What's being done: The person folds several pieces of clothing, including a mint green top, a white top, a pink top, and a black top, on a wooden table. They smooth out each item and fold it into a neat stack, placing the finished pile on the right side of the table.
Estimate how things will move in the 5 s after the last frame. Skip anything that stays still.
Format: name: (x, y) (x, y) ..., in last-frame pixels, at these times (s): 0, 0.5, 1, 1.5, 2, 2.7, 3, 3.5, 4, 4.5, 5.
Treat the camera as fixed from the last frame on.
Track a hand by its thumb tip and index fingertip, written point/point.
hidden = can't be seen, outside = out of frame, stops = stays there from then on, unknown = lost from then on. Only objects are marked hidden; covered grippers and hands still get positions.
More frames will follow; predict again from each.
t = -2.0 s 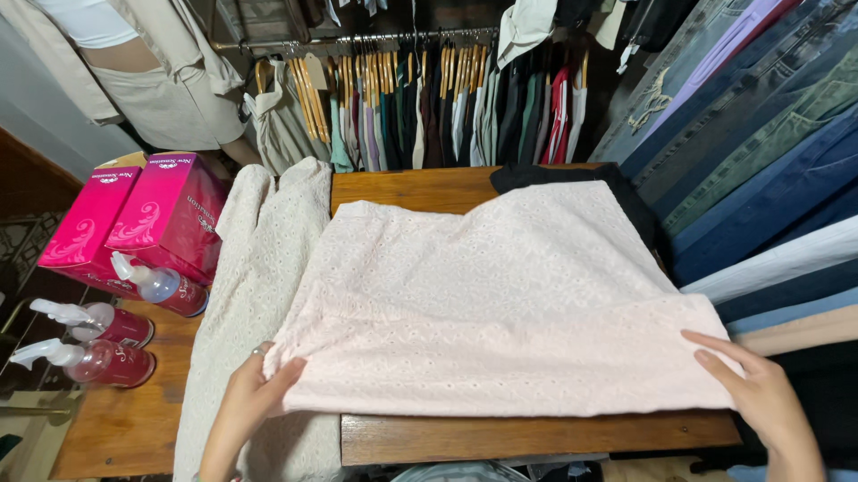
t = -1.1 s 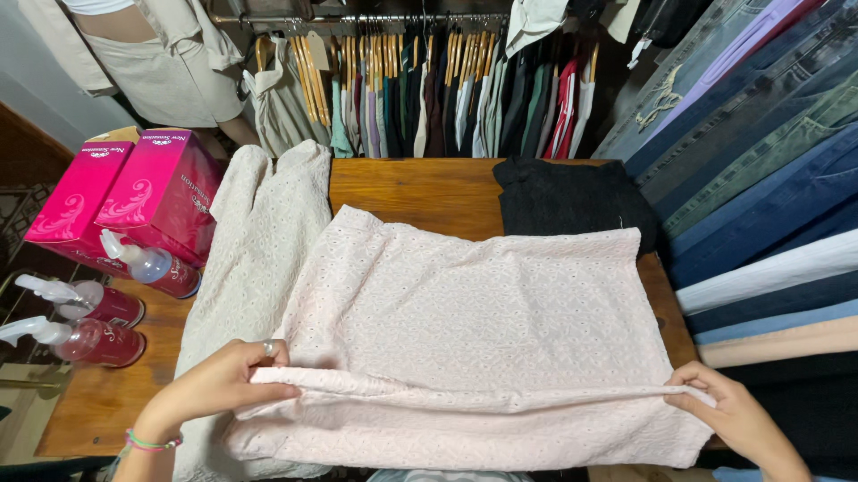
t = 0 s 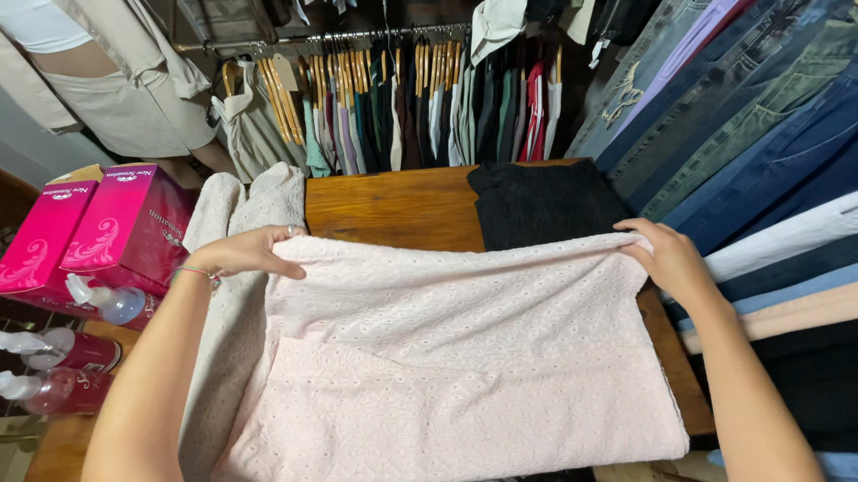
pale pink eyelet top: (463, 355) (458, 345) (460, 364) (448, 368) (411, 371) (433, 366) (427, 363) (402, 368) (455, 369) (463, 375) (520, 265)
left hand: (314, 281)/(328, 255) (286, 259)/(286, 243) (411, 352)/(413, 315) (421, 353)/(428, 328) (532, 364)/(517, 322) (522, 362)/(521, 333) (506, 378)/(486, 322) (466, 364)/(433, 321) (464, 377)/(454, 336) (463, 387)/(462, 355) (456, 374)/(459, 341)
right hand: (621, 255)/(616, 235) (649, 279)/(627, 261) (471, 327)/(466, 295) (622, 356)/(654, 334) (540, 372)/(538, 348) (548, 367)/(544, 330) (540, 373)/(547, 328) (496, 367)/(493, 336) (513, 360)/(527, 305) (505, 375)/(507, 334) (546, 275)/(541, 243)

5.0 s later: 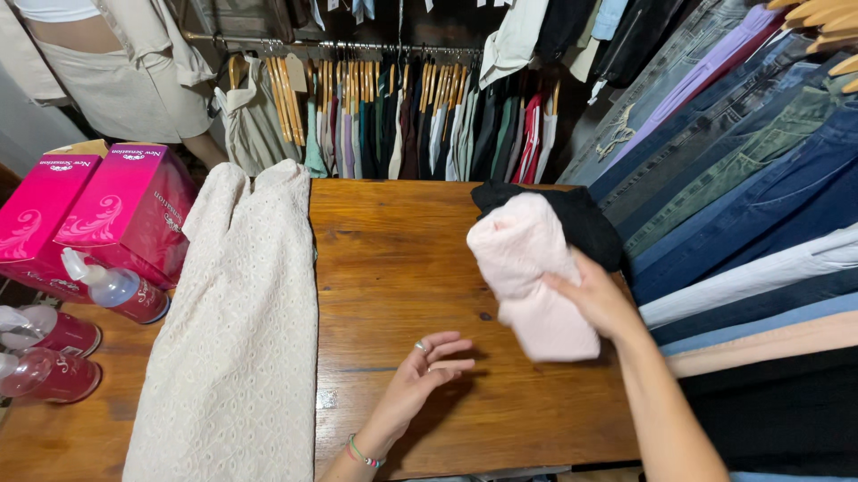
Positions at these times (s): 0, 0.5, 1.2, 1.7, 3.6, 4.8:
pale pink eyelet top: (534, 274) (541, 217) stops
cream white eyelet top: (235, 321) (235, 321) (218, 335) (325, 316) (431, 358) (447, 357)
left hand: (455, 379)/(459, 347) (434, 388)/(444, 379) (294, 361)/(299, 348) (401, 343)/(408, 319) outside/(105, 429) (258, 433)/(283, 408)
right hand: (546, 289)/(542, 259) (529, 249)/(521, 220) (478, 270)/(474, 258) (436, 348)/(421, 335) (794, 464)/(773, 466) (633, 399)/(632, 367)

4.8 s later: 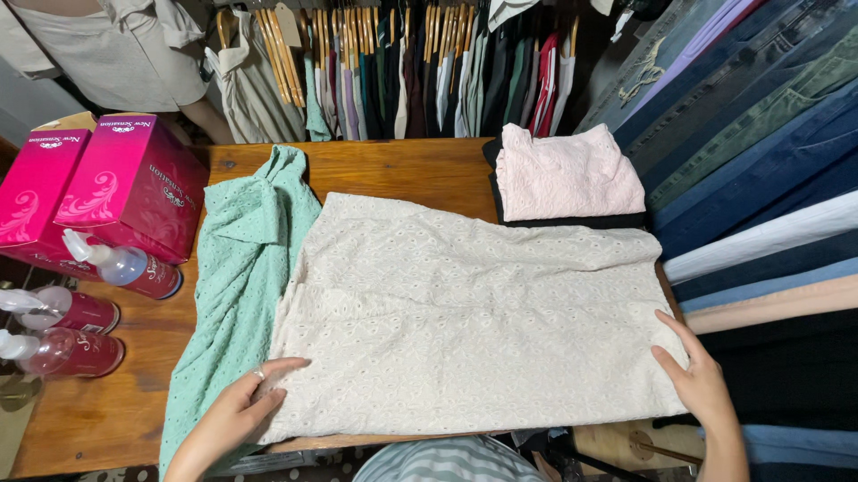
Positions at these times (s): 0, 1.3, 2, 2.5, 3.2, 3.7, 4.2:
cream white eyelet top: (469, 321) (481, 329) (480, 336) (480, 363) (471, 368) (470, 368) (452, 343)
left hand: (285, 396)/(307, 372) (397, 330)/(385, 314) (351, 247)/(348, 228) (281, 341)/(325, 323) (427, 348)/(427, 309) (475, 360)/(485, 329) (454, 327)/(450, 290)
right hand: (659, 354)/(658, 322) (621, 318)/(629, 295) (651, 258)/(661, 258) (709, 359)/(732, 357) (601, 365)/(613, 345) (561, 360)/(562, 325) (571, 320)/(582, 286)

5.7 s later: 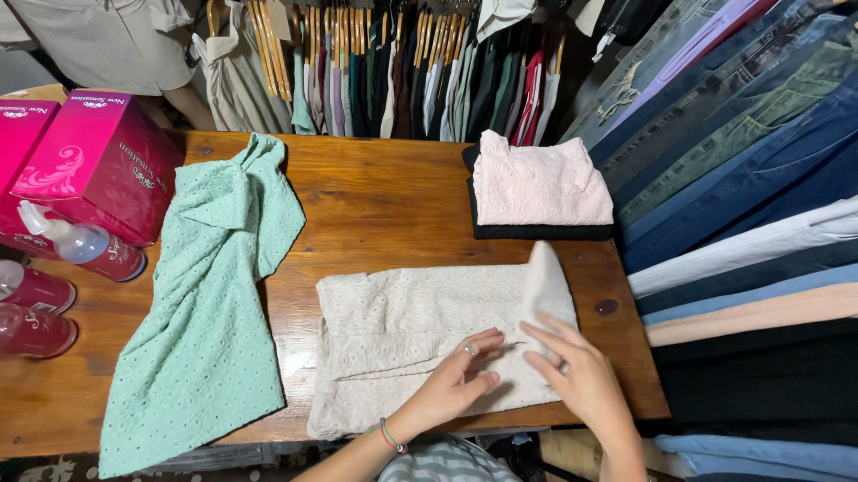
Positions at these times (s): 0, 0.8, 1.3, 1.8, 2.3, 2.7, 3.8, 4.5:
cream white eyelet top: (442, 343) (441, 346) (451, 344) (477, 341) (464, 357) (547, 185) (549, 171) (549, 171)
mint green eyelet top: (208, 301) (208, 301) (208, 301) (208, 301) (208, 301) (208, 301) (215, 300) (428, 342)
left hand: (497, 384)/(505, 348) (505, 412)/(512, 375) (458, 378)/(449, 331) (457, 370)/(465, 342) (448, 375)/(446, 332) (439, 360)/(442, 334) (304, 337)/(299, 296) (370, 323)/(375, 309)
right hand: (528, 365)/(521, 335) (537, 353)/(561, 321) (528, 344)/(534, 322) (509, 357)/(527, 301) (489, 359)/(483, 327) (580, 234)/(577, 179) (444, 320)/(434, 305) (561, 343)/(530, 336)

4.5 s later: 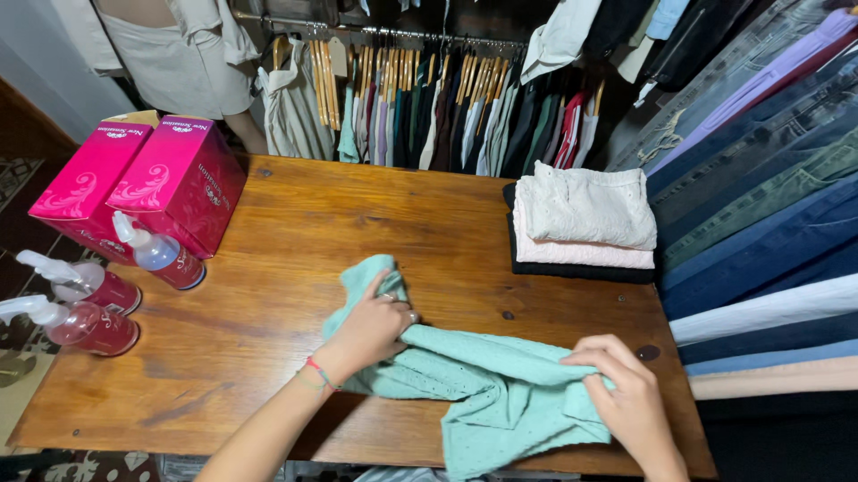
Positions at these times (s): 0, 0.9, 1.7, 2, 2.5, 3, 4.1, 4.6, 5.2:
mint green eyelet top: (469, 371) (438, 332) (437, 344) (439, 347) (441, 350) (438, 364) (437, 374) (413, 376) (428, 384)
left hand: (402, 347)/(408, 334) (340, 406)/(335, 368) (279, 414)/(279, 395) (307, 373)/(298, 352) (366, 259)/(339, 230) (311, 296)/(298, 279) (489, 402)/(490, 372) (492, 417)/(494, 373) (472, 393)/(457, 362)
right hand: (597, 384)/(566, 374) (551, 431)/(546, 417) (615, 464)/(605, 460) (595, 408)/(600, 399) (550, 295)/(556, 290) (613, 366)/(604, 361) (572, 389)/(577, 342) (518, 405)/(534, 358) (502, 401)/(505, 362)

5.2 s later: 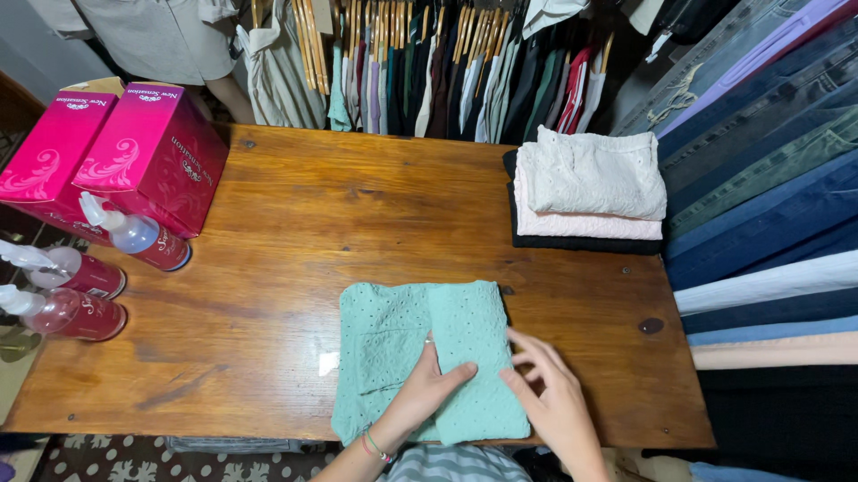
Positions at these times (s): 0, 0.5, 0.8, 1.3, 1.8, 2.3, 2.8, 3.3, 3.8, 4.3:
mint green eyelet top: (429, 361) (478, 351) (462, 360) (510, 357) (601, 152) stops
left hand: (474, 369)/(459, 336) (467, 377)/(456, 335) (462, 371)/(450, 345) (480, 393)/(474, 342) (467, 389)/(474, 381) (456, 377)/(465, 371) (448, 368)/(435, 321) (371, 320)/(415, 300) (462, 381)/(439, 328) (526, 357)/(514, 287)
right hand: (505, 378)/(508, 338) (530, 368)/(555, 307) (493, 364)/(507, 317) (522, 376)/(517, 339) (606, 209)/(583, 161) (616, 205)/(606, 165) (445, 373)/(473, 321) (557, 327)/(500, 305) (467, 364)/(500, 320) (552, 363)/(518, 295)

